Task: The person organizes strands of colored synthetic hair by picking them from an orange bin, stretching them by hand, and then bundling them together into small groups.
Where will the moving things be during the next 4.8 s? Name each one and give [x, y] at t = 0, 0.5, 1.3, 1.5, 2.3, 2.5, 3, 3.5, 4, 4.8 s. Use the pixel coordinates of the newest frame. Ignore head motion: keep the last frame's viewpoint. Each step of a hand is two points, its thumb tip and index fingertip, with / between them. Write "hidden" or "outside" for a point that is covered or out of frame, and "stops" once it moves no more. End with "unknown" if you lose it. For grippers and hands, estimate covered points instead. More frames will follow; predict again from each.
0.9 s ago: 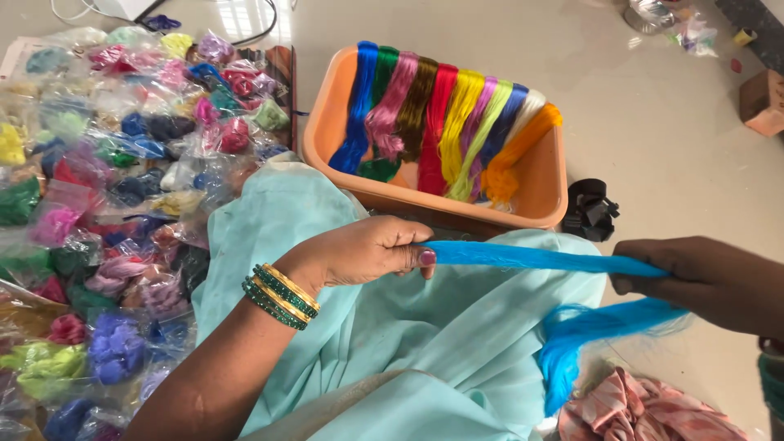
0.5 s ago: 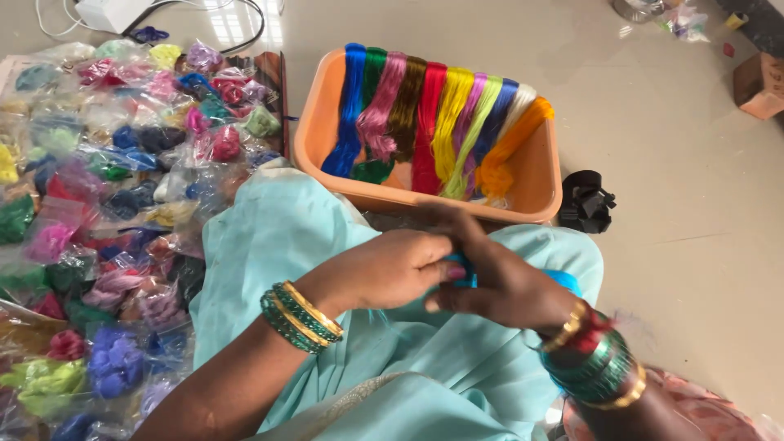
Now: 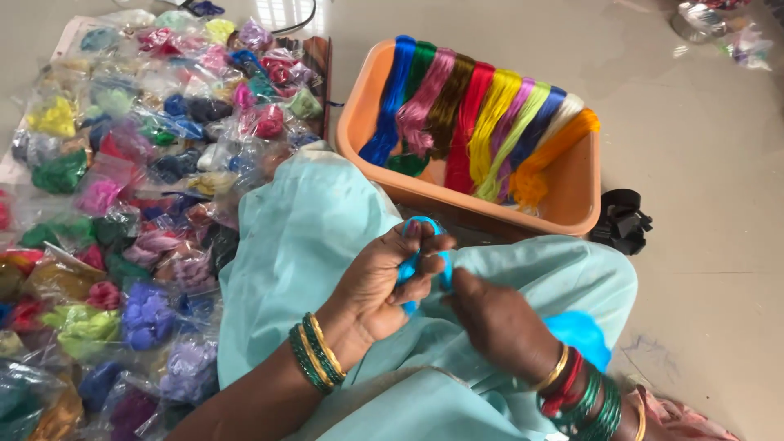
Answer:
turquoise synthetic hair bundle: [443, 272] [447, 311] [455, 325] [427, 327] [418, 336] [422, 333] [439, 310] [458, 305] [450, 310] [471, 316]
left hand: [419, 225]/[426, 237] [445, 300]/[455, 298] [445, 344]/[438, 347] [430, 313]/[434, 322] [427, 310]/[438, 302] [433, 310]/[446, 303] [434, 305]/[444, 302] [438, 309]/[436, 299] [443, 309]/[442, 293] [387, 268]/[384, 259]
right hand: [448, 308]/[456, 290] [454, 312]/[430, 264] [458, 296]/[448, 296] [460, 328]/[431, 298] [454, 336]/[427, 327] [456, 338]/[432, 327] [444, 317]/[443, 292] [452, 305]/[466, 295] [459, 319]/[457, 295] [475, 338]/[471, 323]

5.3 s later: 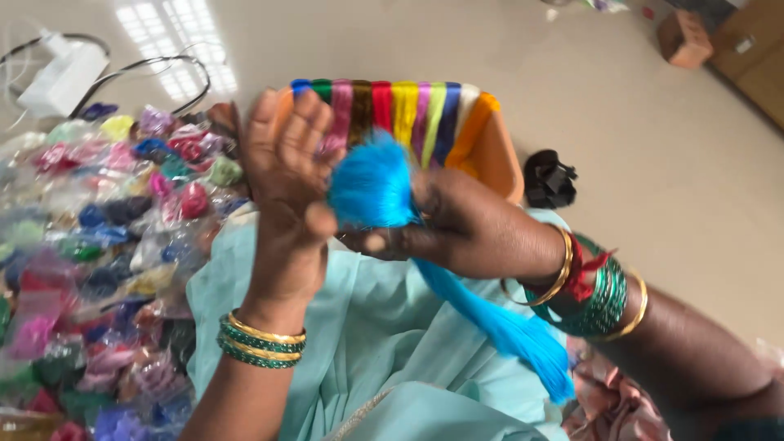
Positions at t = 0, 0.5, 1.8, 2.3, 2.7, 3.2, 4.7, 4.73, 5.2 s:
turquoise synthetic hair bundle: [435, 272] [493, 156] [421, 303] [386, 313] [391, 326] [424, 266] [407, 153] [408, 170] [426, 238]
left hand: [343, 225]/[276, 105] [353, 265]/[372, 275] [259, 335]/[264, 310] [265, 309]/[279, 275] [236, 346]/[231, 330] [251, 269]/[250, 252] [299, 102]/[315, 80] [287, 119]/[304, 97] [398, 157]/[410, 136]
right hand: [376, 253]/[371, 236] [730, 152]/[717, 114] [585, 277]/[573, 277] [398, 336]/[376, 341] [529, 314]/[516, 320] [586, 280]/[575, 266] [583, 229]/[552, 227] [598, 232]/[565, 232] [537, 254]/[522, 127]

